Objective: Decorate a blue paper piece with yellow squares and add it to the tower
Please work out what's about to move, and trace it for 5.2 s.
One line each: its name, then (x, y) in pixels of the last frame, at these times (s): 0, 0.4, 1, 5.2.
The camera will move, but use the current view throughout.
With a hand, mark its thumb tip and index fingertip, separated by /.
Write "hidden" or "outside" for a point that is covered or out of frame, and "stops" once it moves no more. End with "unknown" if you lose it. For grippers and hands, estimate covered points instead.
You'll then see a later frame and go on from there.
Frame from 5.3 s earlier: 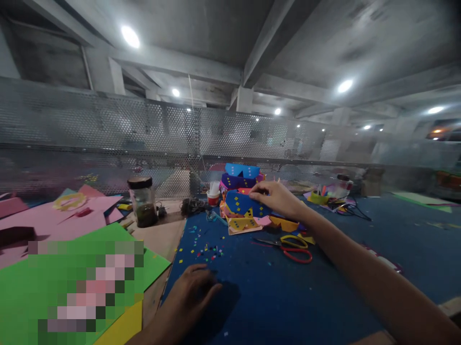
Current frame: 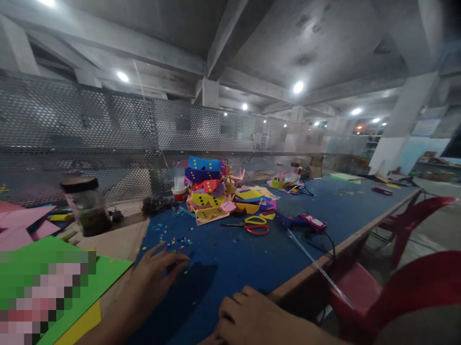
left hand: (188, 264)/(190, 259) (185, 286)/(192, 276) (184, 300)/(181, 320) (163, 322)/(170, 308)
right hand: outside/(225, 331) outside/(220, 326) (231, 322)/(220, 316) unknown

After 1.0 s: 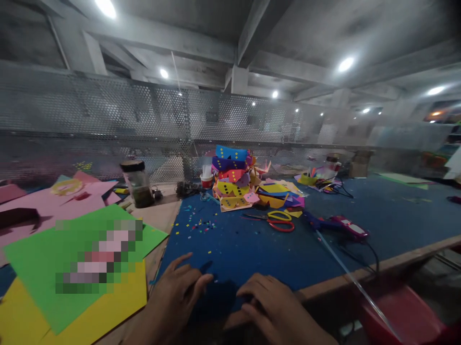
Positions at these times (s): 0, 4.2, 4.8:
left hand: (208, 276)/(205, 292) (190, 290)/(196, 280) (187, 287)/(196, 281)

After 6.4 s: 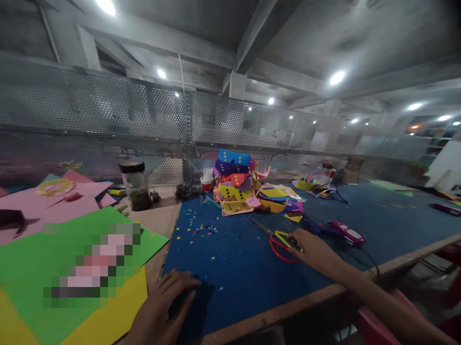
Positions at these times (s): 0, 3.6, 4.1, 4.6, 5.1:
smartphone with lit screen: (98, 262) (98, 262) (102, 259) (105, 256) (111, 250)
green and yellow paper sheets: (72, 261) (72, 261) (72, 261) (72, 261) (84, 290)
left hand: (196, 294)/(200, 286) (117, 305)/(123, 286) (104, 282)/(76, 261) (104, 272)/(71, 249) (110, 263)/(79, 240)
right hand: (291, 247)/(288, 241) (226, 272)/(223, 270) (222, 284)/(219, 278) outside/(136, 310) outside/(115, 301)

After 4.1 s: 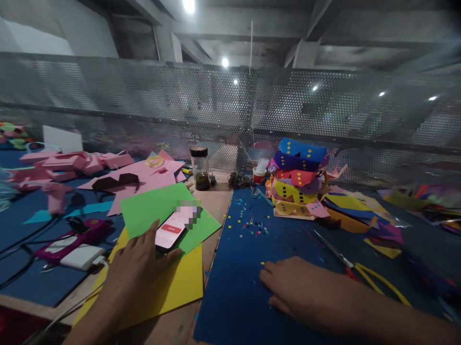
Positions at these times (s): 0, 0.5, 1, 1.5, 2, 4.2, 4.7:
green and yellow paper sheets: (155, 220) (155, 220) (162, 258) (166, 255) (167, 256) (244, 298) (249, 303)
left hand: (175, 246)/(160, 222) (176, 238)/(158, 212) (179, 232)/(163, 207) (176, 229)/(163, 205) (176, 227)/(162, 205) outside/(215, 289) unknown
right hand: (275, 303)/(271, 293) (193, 332)/(195, 291) (169, 310)/(181, 268) (190, 270)/(191, 269) (190, 267)/(190, 263) (325, 331)/(307, 326) (342, 289)/(320, 280)

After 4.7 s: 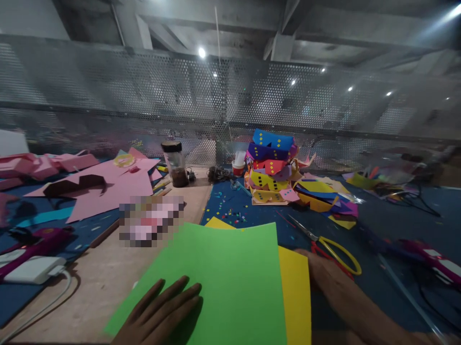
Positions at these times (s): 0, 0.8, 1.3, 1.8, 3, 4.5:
green and yellow paper sheets: (223, 286) (248, 263) (253, 234) (252, 231) hidden (230, 130)
right hand: (301, 259)/(286, 255) (303, 251)/(293, 238) (302, 251)/(295, 235) (297, 250)/(287, 243) unknown

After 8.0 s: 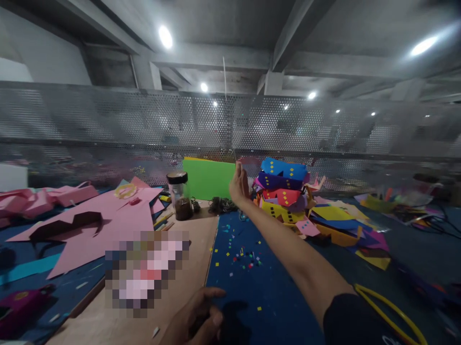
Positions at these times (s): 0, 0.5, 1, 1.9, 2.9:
right hand: (237, 179)/(238, 163) (249, 207)/(245, 205) (244, 224)/(245, 216) (244, 192)/(246, 184) unknown

